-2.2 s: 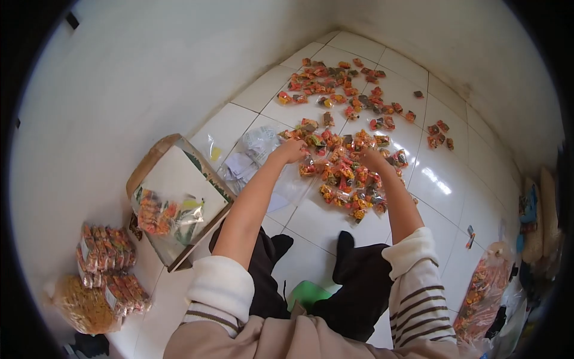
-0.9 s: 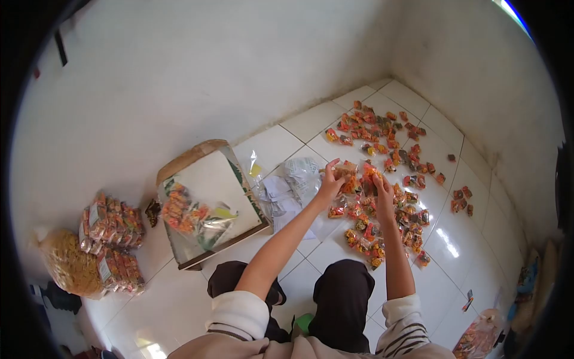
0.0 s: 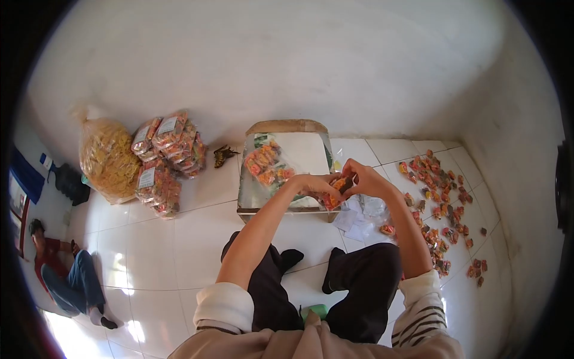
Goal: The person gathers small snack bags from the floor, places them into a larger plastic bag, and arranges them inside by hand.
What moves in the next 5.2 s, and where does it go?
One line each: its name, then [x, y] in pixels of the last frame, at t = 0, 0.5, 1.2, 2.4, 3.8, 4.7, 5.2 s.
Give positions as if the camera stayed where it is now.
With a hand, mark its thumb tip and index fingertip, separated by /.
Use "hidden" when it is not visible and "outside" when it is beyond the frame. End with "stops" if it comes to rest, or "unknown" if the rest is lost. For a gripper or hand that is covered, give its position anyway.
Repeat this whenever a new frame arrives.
bunch of small orange snack packets: [336, 188] [308, 176] [322, 158] [291, 192] [275, 168] stops
left hand: [341, 200]/[346, 181] [306, 195]/[303, 154] [286, 162]/[276, 149] [287, 194]/[287, 192] [270, 181]/[249, 176] [265, 180]/[252, 165] [264, 182]/[253, 165]
right hand: [343, 199]/[346, 175] [312, 192]/[308, 153] [314, 171]/[325, 153] [282, 202]/[292, 191] [274, 181]/[269, 170] [271, 181]/[271, 162] [271, 170]/[272, 165]

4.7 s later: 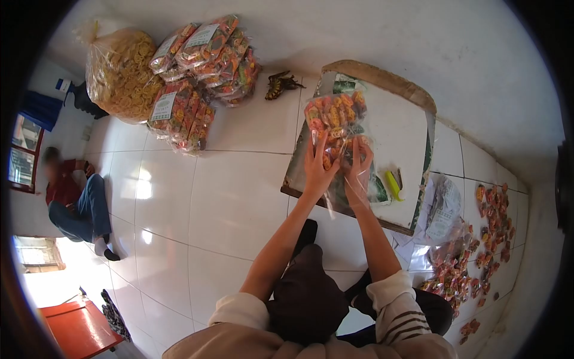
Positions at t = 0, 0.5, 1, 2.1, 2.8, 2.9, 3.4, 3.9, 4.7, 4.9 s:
large clear plastic bag of snacks: [338, 128] [337, 126] [337, 124] [331, 119] stops
bunch of small orange snack packets: [357, 147] [355, 143] [349, 142] [337, 132] hidden hidden hidden hidden hidden hidden
bunch of small red and orange snack packets: hidden hidden hidden hidden hidden hidden hidden [456, 284] [470, 284] [487, 294]
left hand: [338, 161]/[325, 132] [335, 163]/[326, 132] [337, 155]/[324, 131] [335, 141]/[307, 125] [333, 142]/[312, 119] [336, 140]/[331, 117] [359, 143]/[364, 123] [453, 281]/[461, 275] [458, 281]/[469, 269] [477, 290]/[494, 285]
right hand: [346, 163]/[357, 138] [350, 145]/[354, 138] [346, 147]/[352, 136] [335, 166]/[336, 145] [339, 145]/[347, 127] [338, 145]/[347, 126] [399, 223]/[395, 208] [462, 295]/[464, 291] [468, 290]/[471, 290] [482, 293]/[487, 291]

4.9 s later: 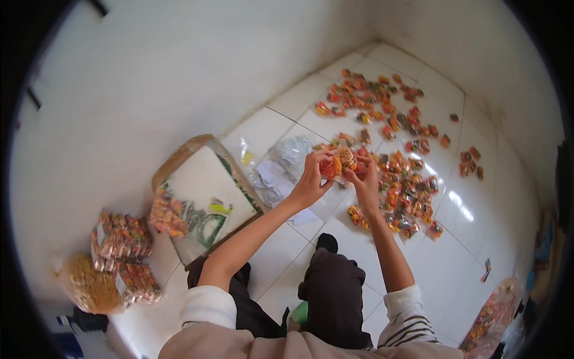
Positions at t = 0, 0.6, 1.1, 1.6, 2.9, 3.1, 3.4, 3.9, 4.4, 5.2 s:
bunch of small red and orange snack packets: [342, 165] [158, 229] [145, 258] [145, 240] [184, 219] [181, 221] [185, 216] [178, 215] [175, 217] hidden
left hand: [334, 177]/[330, 155] [166, 235]/[167, 208] [154, 268]/[138, 236] [154, 249]/[147, 229] [189, 236]/[182, 223] [169, 220]/[163, 211] [171, 219]/[165, 210] [174, 218]/[166, 208] [177, 216]/[169, 207] [265, 171]/[262, 149]
right hand: [346, 169]/[356, 159] [183, 255]/[145, 240] [158, 265]/[139, 248] [154, 252]/[146, 228] [184, 223]/[192, 209] [183, 225]/[190, 212] [183, 220]/[192, 209] [179, 222]/[182, 206] [181, 219]/[173, 206] [333, 165]/[329, 156]

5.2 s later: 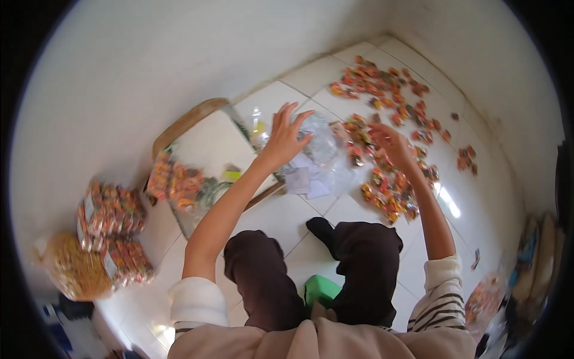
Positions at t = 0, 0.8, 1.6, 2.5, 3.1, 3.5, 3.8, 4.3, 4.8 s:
bunch of small orange and green snack packets: hidden [371, 177] [355, 133] [209, 191] [224, 196] [212, 194] [200, 205] [188, 204] [184, 206]
left hand: [309, 134]/[310, 111] [369, 182]/[362, 177] [332, 144]/[350, 140] [188, 191]/[187, 183] [205, 202]/[198, 193] [180, 210]/[177, 214] [182, 205]/[183, 209] [182, 207]/[174, 207] [185, 217]/[175, 214]
right hand: [376, 136]/[371, 128] [377, 177]/[381, 167] [354, 160]/[374, 124] [212, 202]/[207, 175] [224, 203]/[232, 190] [211, 200]/[215, 189] [202, 207]/[200, 199] [193, 213]/[186, 195] [190, 213]/[180, 196]

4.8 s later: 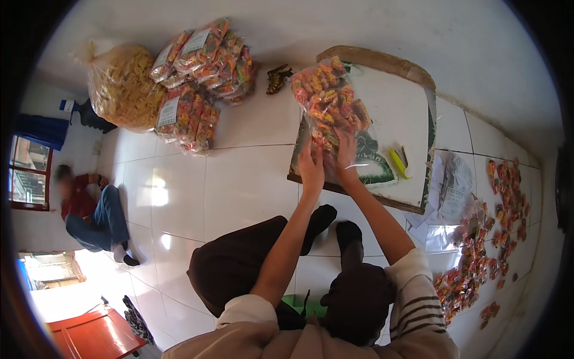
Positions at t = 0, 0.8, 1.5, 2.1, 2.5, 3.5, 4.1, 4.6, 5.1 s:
large clear plastic bag of snacks: [330, 102] [320, 102] [330, 109] [367, 118] [366, 120] [369, 120] [371, 109] [370, 106] [370, 102]
bunch of small orange and green snack packets: [326, 138] [310, 124] [326, 136] [352, 144] [348, 143] [355, 141] hidden hidden hidden
left hand: [315, 148]/[306, 135] [318, 129]/[289, 120] [331, 144]/[319, 122] [363, 150]/[346, 127] [354, 140]/[328, 135] [360, 152]/[340, 138] [366, 105]/[353, 88] stops
right hand: [326, 151]/[335, 127] [334, 146]/[330, 122] [336, 128]/[340, 117] [368, 136]/[369, 136] [364, 143]/[368, 140] [365, 166]/[369, 144] [378, 141]/[386, 119] [377, 118]/[386, 100] [383, 129]/[382, 106]

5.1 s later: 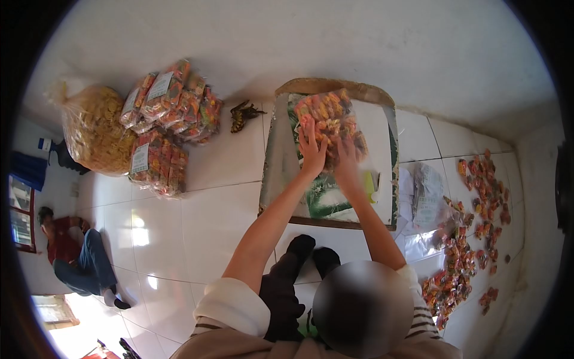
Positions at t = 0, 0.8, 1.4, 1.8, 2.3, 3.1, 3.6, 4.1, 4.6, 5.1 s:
left hand: [327, 139]/[313, 120] [344, 134]/[344, 117] [318, 114]/[313, 102] [325, 121]/[321, 109] [332, 127]/[327, 111] [341, 135]/[338, 115] [343, 135]/[336, 113] [347, 148]/[346, 117] [344, 152]/[353, 128] [321, 129]/[311, 112]
right hand: [343, 157]/[340, 135] [350, 157]/[367, 143] [342, 156]/[349, 140] [336, 157]/[344, 144] [337, 155]/[341, 136] [347, 153]/[354, 135] [349, 171]/[367, 153] [352, 155]/[355, 140] [353, 159]/[354, 152] [342, 183]/[348, 168]

